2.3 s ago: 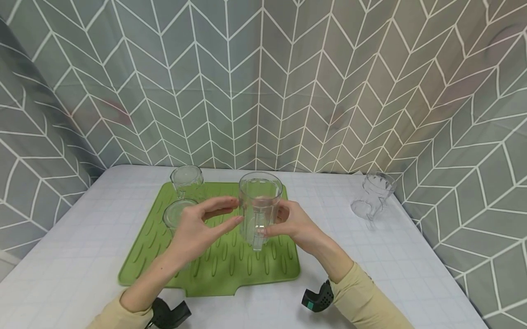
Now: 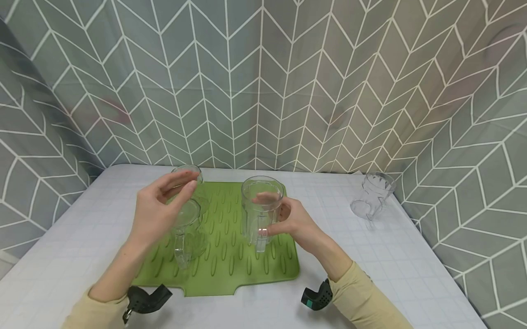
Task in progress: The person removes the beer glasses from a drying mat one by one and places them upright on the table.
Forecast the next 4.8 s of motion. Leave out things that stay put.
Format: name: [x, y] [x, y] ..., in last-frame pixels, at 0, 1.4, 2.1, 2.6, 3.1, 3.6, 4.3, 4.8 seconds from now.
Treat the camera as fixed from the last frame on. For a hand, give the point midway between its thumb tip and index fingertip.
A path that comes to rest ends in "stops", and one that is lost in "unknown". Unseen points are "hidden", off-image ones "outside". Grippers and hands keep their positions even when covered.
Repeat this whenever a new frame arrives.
clear glass beer mug: [262, 212] [267, 210] [270, 205] [275, 203] [281, 201] [285, 199] [292, 198] [299, 196]
left hand: [190, 179] [145, 184] [146, 196] stops
right hand: [255, 216] [261, 213] [266, 209] [271, 206] [276, 204] [281, 202] [289, 199] [296, 196]

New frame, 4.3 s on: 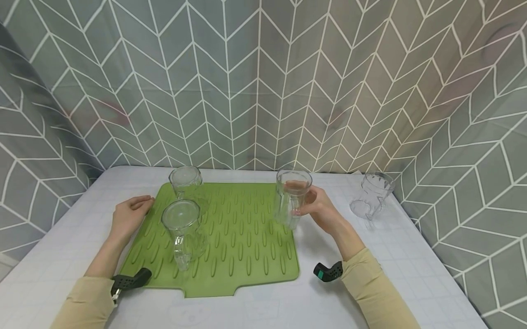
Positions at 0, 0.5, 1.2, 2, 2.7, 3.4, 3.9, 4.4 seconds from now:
clear glass beer mug: [291, 198] [298, 196] [308, 195] [313, 197] [316, 196] [318, 196] [324, 195] [326, 195]
right hand: [288, 199] [295, 196] [305, 196] [312, 198] [314, 199] [318, 197] [326, 196] [327, 197]

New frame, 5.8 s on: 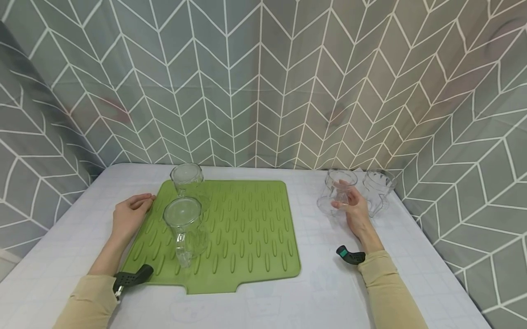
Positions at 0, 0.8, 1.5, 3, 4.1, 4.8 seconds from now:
right hand: [336, 194] [339, 193] [350, 187] [351, 166] [285, 186] [266, 193]

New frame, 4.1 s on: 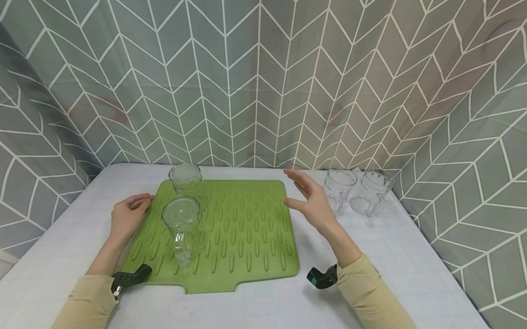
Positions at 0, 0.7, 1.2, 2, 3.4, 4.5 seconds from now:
right hand: [284, 186] [264, 193] [243, 198] [214, 206] [178, 213] [175, 214]

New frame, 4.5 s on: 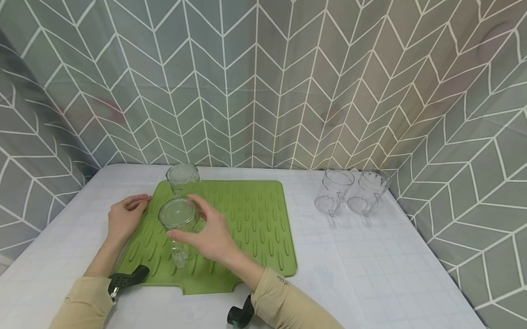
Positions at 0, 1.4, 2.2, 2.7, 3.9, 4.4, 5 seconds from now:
clear glass beer mug: [183, 229] [186, 228] [189, 229] [191, 229] [197, 230] [201, 229] [206, 229]
right hand: [173, 215] [175, 217] [180, 219] [184, 218] [193, 219] [200, 220] [209, 221]

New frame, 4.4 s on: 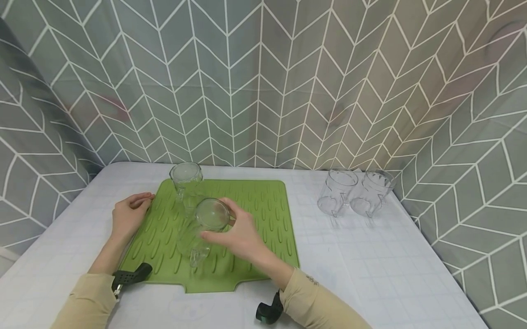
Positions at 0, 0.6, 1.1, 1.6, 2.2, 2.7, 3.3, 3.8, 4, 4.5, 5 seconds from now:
clear glass beer mug: [204, 228] [209, 228] [212, 228] [216, 228] [220, 229] [222, 230] [223, 230] [222, 231] [222, 231] [223, 229] [224, 226]
right hand: [203, 219] [212, 220] [221, 220] [228, 222] [236, 225] [238, 227] [239, 230] [238, 230] [237, 231] [237, 230] [240, 227]

